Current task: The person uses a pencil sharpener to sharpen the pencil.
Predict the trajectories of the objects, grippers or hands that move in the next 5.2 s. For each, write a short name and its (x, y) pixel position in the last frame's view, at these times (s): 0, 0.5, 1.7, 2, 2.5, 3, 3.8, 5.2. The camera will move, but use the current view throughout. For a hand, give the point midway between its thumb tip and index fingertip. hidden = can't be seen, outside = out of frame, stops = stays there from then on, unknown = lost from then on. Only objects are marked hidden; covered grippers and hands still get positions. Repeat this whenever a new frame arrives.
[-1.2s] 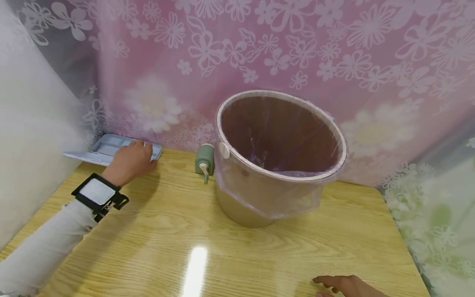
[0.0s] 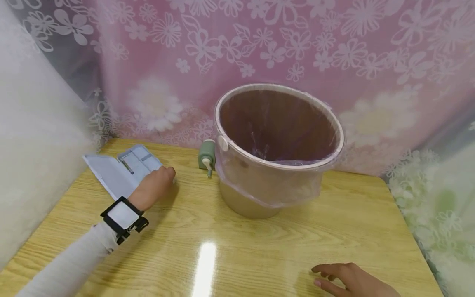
light blue pencil case: (125, 173) (123, 200) (151, 208) (166, 218) (183, 228) stops
green hand-crank pencil sharpener: (207, 155) (207, 155) (207, 155) (207, 155) (207, 155) (207, 155) (207, 155) (198, 145)
short yellow pencil: (128, 167) (132, 185) (175, 202) (189, 216) (201, 243) (205, 245) (203, 233) (203, 233)
left hand: (172, 181) (166, 216) (160, 250) (160, 259) (166, 268) (171, 264) (197, 141) (207, 143)
right hand: (318, 276) (314, 274) (308, 264) (307, 265) stops

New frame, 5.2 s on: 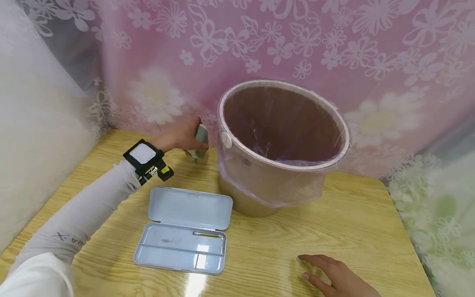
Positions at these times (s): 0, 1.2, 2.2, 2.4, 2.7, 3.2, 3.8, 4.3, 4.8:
green hand-crank pencil sharpener: (200, 141) (227, 232) (261, 246) (264, 252) (280, 252) (276, 256) (273, 253) stops
short yellow pencil: (207, 234) (207, 234) (207, 234) (207, 234) (207, 234) (207, 234) (217, 226) (216, 234) (217, 228)
left hand: (209, 139) (236, 232) (266, 251) (267, 257) (255, 256) (209, 237) stops
right hand: (303, 266) (227, 240) (256, 240) (261, 243) (271, 246) (270, 254) (268, 253) (267, 252) (263, 251)

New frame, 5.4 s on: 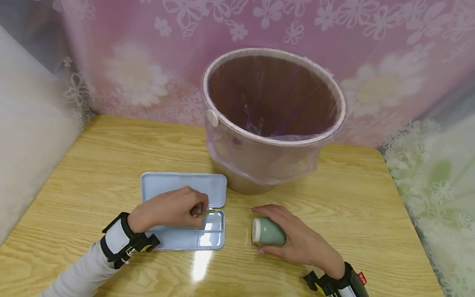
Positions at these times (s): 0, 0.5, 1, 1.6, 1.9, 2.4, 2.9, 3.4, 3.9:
green hand-crank pencil sharpener: (269, 232) (267, 232) (266, 230) (261, 228) (260, 229) (259, 231) stops
short yellow pencil: (206, 212) (219, 205) (240, 221) (242, 225) stops
left hand: (203, 216) (220, 212) (236, 224) (242, 228) (245, 229) (245, 231) (236, 234) stops

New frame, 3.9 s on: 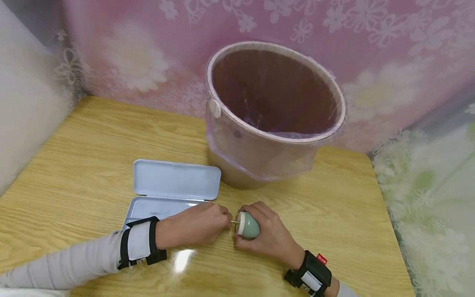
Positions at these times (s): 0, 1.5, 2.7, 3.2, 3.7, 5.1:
green hand-crank pencil sharpener: (248, 226) (265, 232) (261, 233) (261, 232) (261, 231) (258, 237)
left hand: (226, 227) (269, 234) (265, 232) (264, 232) (264, 232) (261, 239)
right hand: (241, 225) (273, 250) (278, 249) (283, 234) (280, 217) (279, 251)

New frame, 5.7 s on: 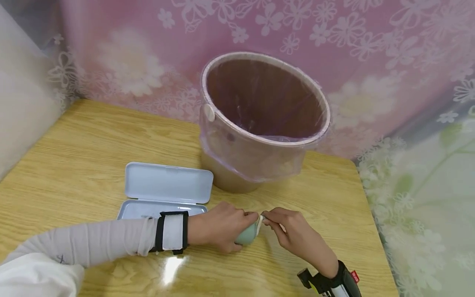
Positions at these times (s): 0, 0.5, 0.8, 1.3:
right hand: (266, 221) (259, 221) (257, 243) (255, 254)

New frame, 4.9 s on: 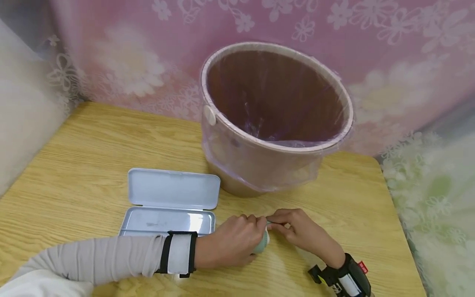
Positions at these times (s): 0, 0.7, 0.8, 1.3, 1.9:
right hand: (269, 226) (268, 259) (272, 263) (277, 253) (270, 223)

